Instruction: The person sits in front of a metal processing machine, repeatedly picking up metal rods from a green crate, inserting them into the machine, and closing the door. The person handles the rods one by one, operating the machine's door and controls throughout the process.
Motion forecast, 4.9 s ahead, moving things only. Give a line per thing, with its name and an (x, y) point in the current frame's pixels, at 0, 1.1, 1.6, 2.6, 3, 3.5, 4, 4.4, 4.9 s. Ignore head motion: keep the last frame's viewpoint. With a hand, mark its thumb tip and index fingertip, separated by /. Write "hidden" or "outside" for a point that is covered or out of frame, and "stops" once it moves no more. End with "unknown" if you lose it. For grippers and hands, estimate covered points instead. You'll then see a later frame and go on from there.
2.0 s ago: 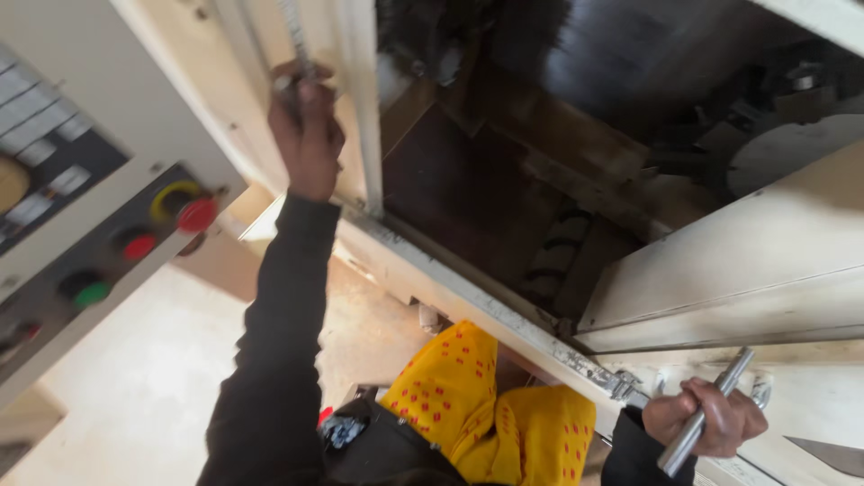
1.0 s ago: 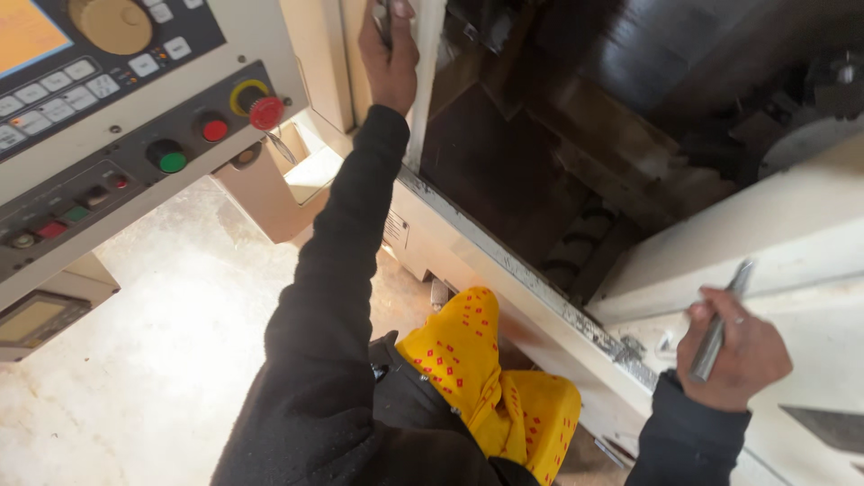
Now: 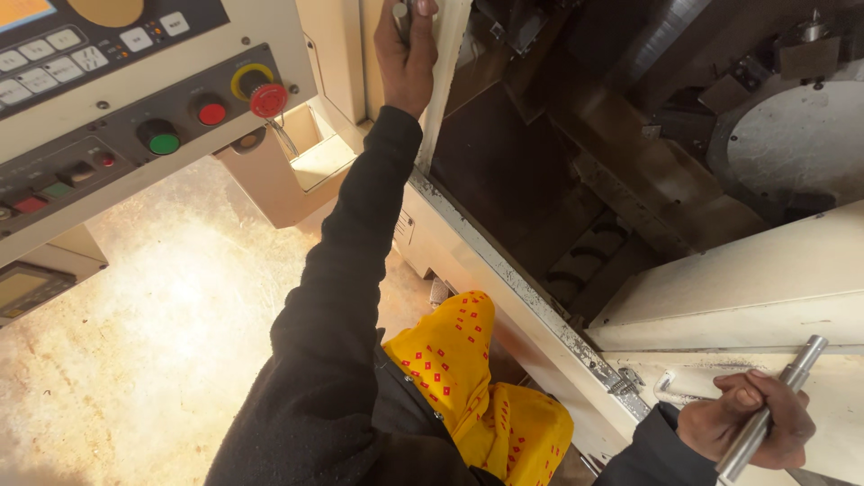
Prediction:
shiny stepped steel rod: (772, 410) (747, 433) (737, 432) (735, 429) (732, 429) (728, 429) (722, 429) (720, 427) (718, 422)
machined steel rod: (404, 23) (373, 38) (376, 41) (382, 48) (383, 50) (382, 60) (390, 65) stops
cream sliding machine door with long handle: (398, 54) (379, 74) (379, 79) (387, 77) (389, 77) (384, 73) (390, 69) stops
cream sliding machine door with windows and latch: (803, 418) (853, 465) (836, 459) (833, 462) (834, 462) (841, 466) (844, 469) (846, 469) (859, 478)
left hand: (423, 7)/(428, 12) (394, 29)/(394, 24) (392, 34)/(393, 30) (403, 36)/(408, 36) (399, 35)/(408, 37) (394, 33)/(401, 15) (400, 34)/(409, 17) (398, 32)/(407, 39) (402, 35)/(408, 36)
right hand: (757, 393)/(761, 385) (725, 418)/(739, 399) (728, 437)/(720, 397) (729, 425)/(717, 398) (728, 425)/(710, 395) (717, 423)/(705, 395) (716, 420)/(701, 391) (714, 418)/(700, 392) (713, 409)/(702, 388)

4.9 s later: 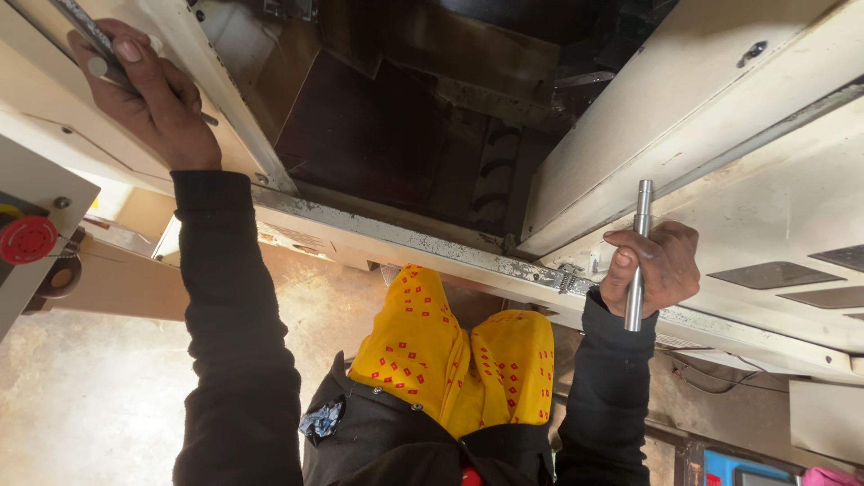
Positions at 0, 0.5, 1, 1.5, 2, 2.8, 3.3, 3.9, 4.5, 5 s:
shiny stepped steel rod: (639, 255) (635, 253) (631, 255) (630, 257) (628, 260) (623, 259) (618, 259) (615, 257) (621, 245) (787, 274)
machined steel rod: (146, 89) (145, 93) (139, 94) (136, 97) (141, 106) (139, 109) (139, 109) (141, 109) (130, 109) (122, 125)
cream sliding machine door with long handle: (142, 88) (145, 89) (151, 86) (152, 82) (164, 94) (164, 98) (164, 98) (162, 97) (157, 93) (152, 106)
cream sliding machine door with windows and latch: (756, 236) (766, 235) (783, 242) (776, 225) (785, 224) (792, 224) (789, 224) (784, 224) (779, 220) (832, 277)
left hand: (123, 47)/(139, 45) (118, 50)/(135, 42) (111, 53)/(139, 49) (103, 61)/(138, 67) (105, 74)/(150, 112) (116, 85)/(150, 123) (113, 86)/(150, 120) (112, 80)/(150, 123) (99, 73)/(131, 100) (104, 85)/(124, 109)
right hand: (627, 247)/(615, 233) (619, 242)/(610, 231) (612, 240)/(607, 233) (613, 246)/(604, 236) (609, 251)/(597, 240) (602, 249)/(594, 238) (599, 243)/(590, 235) (598, 242)/(589, 235) (605, 229)/(606, 228) (767, 265)/(764, 267)

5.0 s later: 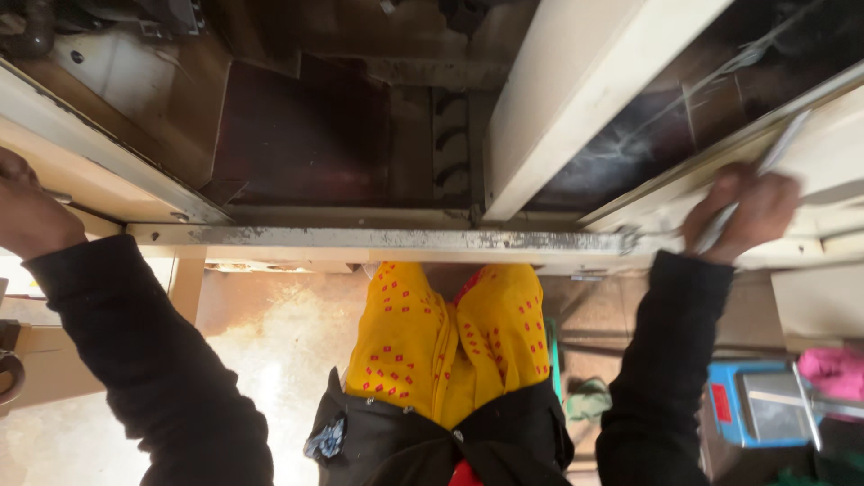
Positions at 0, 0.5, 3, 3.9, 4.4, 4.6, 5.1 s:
machined steel rod: (34, 193) hidden (323, 216) (325, 214) (312, 206) (314, 211) (413, 245)
cream sliding machine door with long handle: (61, 165) (3, 148) stops
cream sliding machine door with windows and latch: (797, 175) (778, 217) hidden hidden hidden hidden outside
left hand: outside/(30, 175) (205, 127)/(204, 108) (325, 220)/(318, 200) (324, 218)/(319, 199) (312, 213)/(310, 193) (314, 218)/(311, 198) (436, 230)/(439, 209)
right hand: (733, 178)/(730, 179) (650, 242)/(669, 222) unknown

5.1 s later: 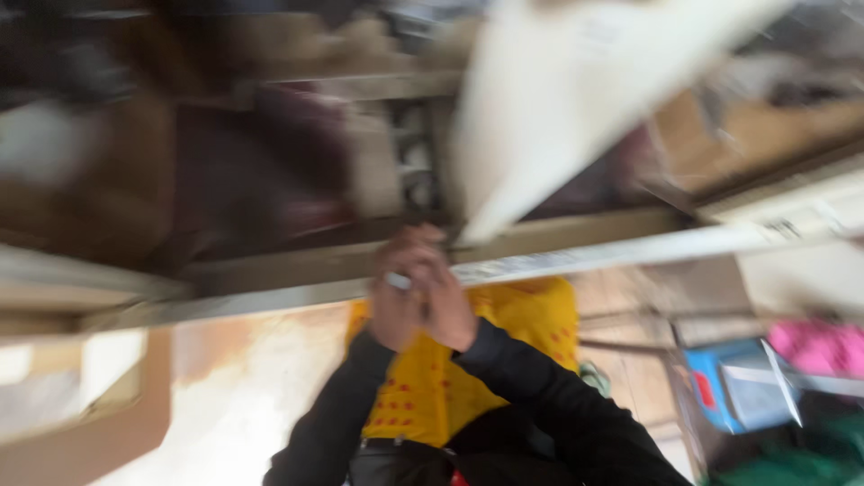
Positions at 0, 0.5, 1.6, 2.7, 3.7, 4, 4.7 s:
machined steel rod: (400, 282) (641, 209) (582, 256) (587, 258) (587, 257) (588, 257) hidden
steel rod workpiece: hidden hidden (651, 6) (703, 19) (707, 19) (709, 16) (696, 22)
left hand: (422, 266)/(423, 244) (704, 3)/(689, 15) (574, 262)/(574, 254) (582, 264)/(580, 256) (583, 262)/(578, 255) (581, 263)/(579, 256) (573, 266)/(578, 253)
right hand: (411, 280)/(404, 255) (626, 201)/(628, 197) (652, 25)/outside (714, 39)/(684, 11) (716, 34)/(683, 14) (689, 38)/(686, 13) (673, 7)/(643, 7)

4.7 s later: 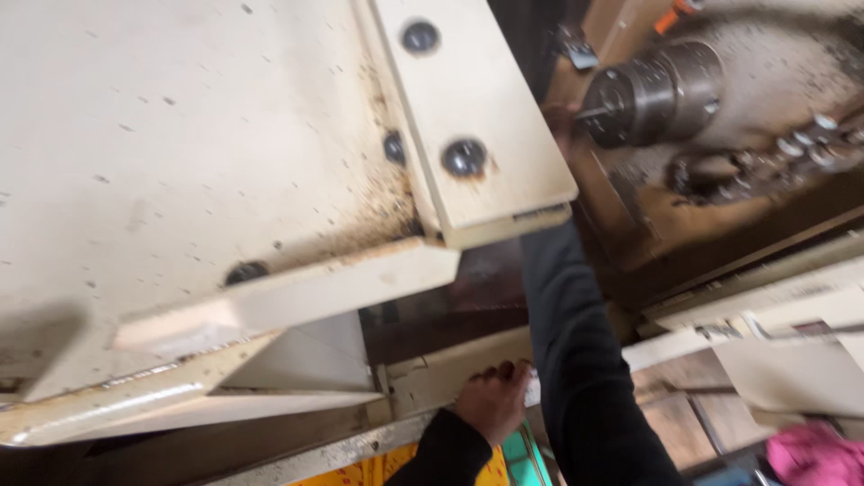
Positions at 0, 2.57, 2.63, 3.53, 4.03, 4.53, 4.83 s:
cream sliding machine door with windows and latch: (797, 317) (517, 303) (515, 295) (440, 323) (400, 338) stops
right hand: (561, 106)/(535, 108) (449, 330)/(454, 292) (447, 335)/(456, 288) unknown

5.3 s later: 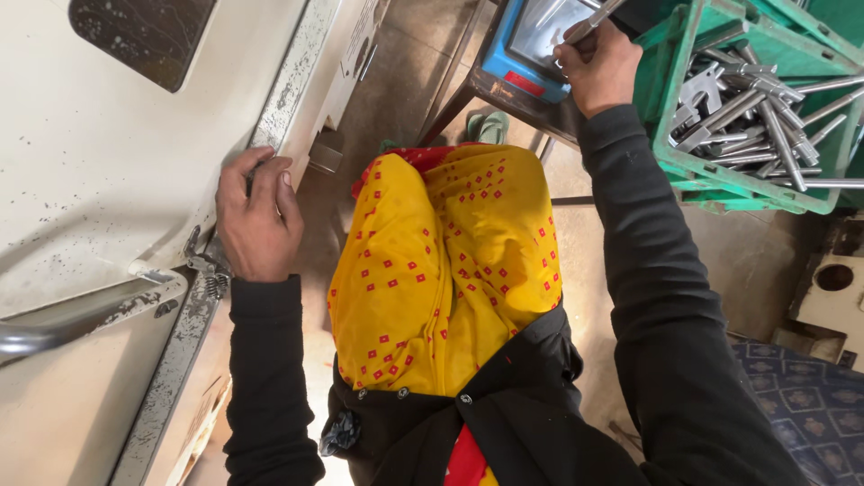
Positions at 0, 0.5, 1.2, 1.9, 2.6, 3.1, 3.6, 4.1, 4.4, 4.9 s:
machined steel rod: (594, 22) (583, 33) (576, 10) (574, 6) (619, 195) (598, 232) (511, 179) (465, 196) (488, 195) (461, 223)
flat metal snap gauge: (699, 92) (699, 92) (699, 92) (699, 92) (699, 92) (664, 97) (460, 177) (453, 190) (424, 199) (461, 223)
left hand: (280, 177)/(285, 163) (280, 181)/(283, 166) (277, 179)/(281, 166) (273, 175)/(277, 164) (582, 101)/(594, 85) (671, 71)/(684, 50) (449, 153)/(468, 153) (436, 169)/(456, 175) (416, 176)/(435, 183) (452, 192)/(465, 208)
right hand: (564, 45)/(573, 38) (551, 55)/(563, 52) (556, 22)/(570, 22) (551, 14)/(570, 2) (606, 202)/(587, 199) (578, 238)/(575, 222) (526, 194)/(522, 170) (475, 209)/(469, 194) (504, 215)/(493, 211) (475, 232)/(470, 228)

